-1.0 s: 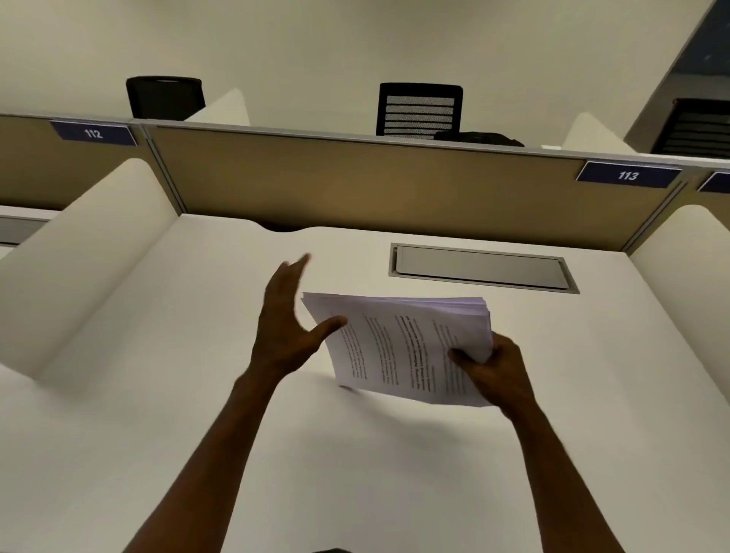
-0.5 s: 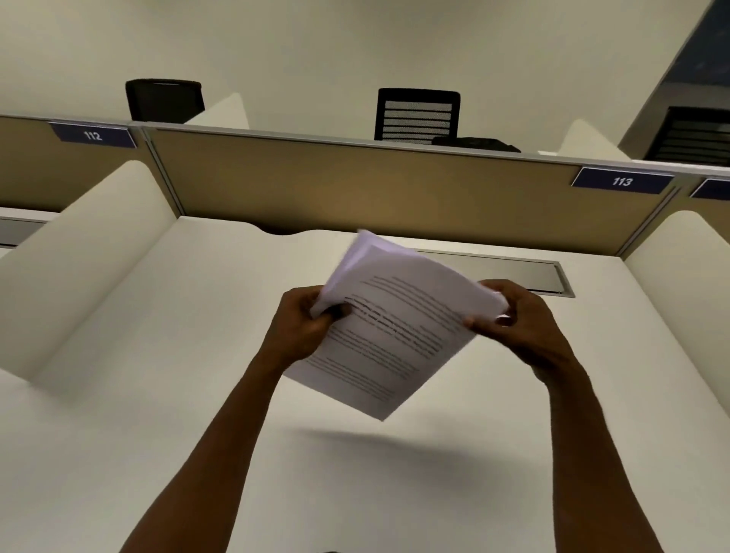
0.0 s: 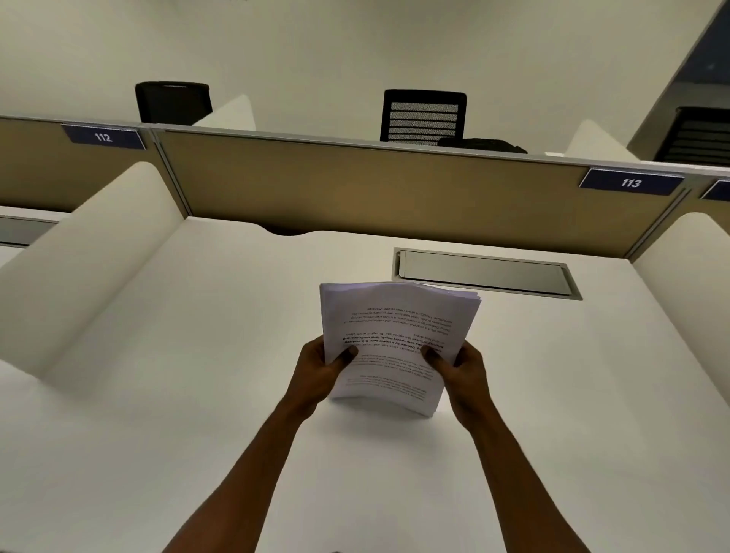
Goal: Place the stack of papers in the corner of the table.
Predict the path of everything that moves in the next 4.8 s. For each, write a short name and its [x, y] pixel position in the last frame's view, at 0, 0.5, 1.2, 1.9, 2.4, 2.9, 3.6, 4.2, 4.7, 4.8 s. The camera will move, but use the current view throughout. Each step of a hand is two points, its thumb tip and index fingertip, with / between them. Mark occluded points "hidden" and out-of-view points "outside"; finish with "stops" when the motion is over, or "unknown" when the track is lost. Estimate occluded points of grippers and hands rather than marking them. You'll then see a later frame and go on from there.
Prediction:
stack of printed white papers: [391, 345] [391, 350] [389, 331] [380, 347] [376, 365] [378, 362] [337, 321] [316, 337] [250, 348] [238, 349]
left hand: [354, 347]/[355, 337] [355, 353]/[356, 344] [369, 312]/[365, 246] [326, 325]/[326, 323] [324, 358]/[320, 347] [325, 364]/[322, 351] [307, 363]/[302, 350] [237, 334]/[214, 332] [204, 333]/[206, 327] [195, 336]/[197, 333]
right hand: [421, 351]/[426, 338] [415, 365]/[420, 349] [425, 341]/[417, 326] [438, 364]/[444, 345] [425, 382]/[431, 366] [426, 381]/[433, 365] [395, 344]/[392, 333] [344, 349]/[352, 327] [285, 338]/[289, 322] [274, 336]/[278, 322]

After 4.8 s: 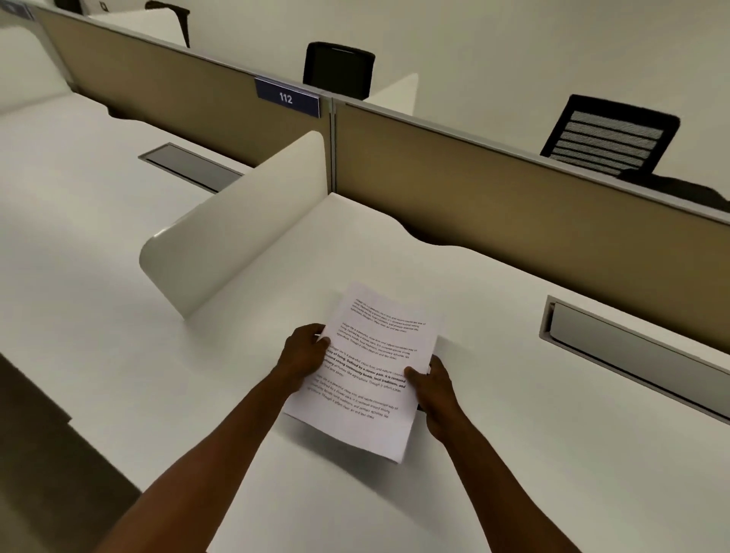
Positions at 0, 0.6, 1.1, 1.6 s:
stack of printed white papers: [365, 367] [338, 288] [327, 230] [326, 229]
left hand: [328, 338]/[328, 332] [314, 264]/[303, 258] [308, 215]/[299, 203] [307, 213]/[300, 208]
right hand: [407, 369]/[413, 353] [363, 306]/[374, 304] [341, 240]/[348, 243] [346, 224]/[359, 240]

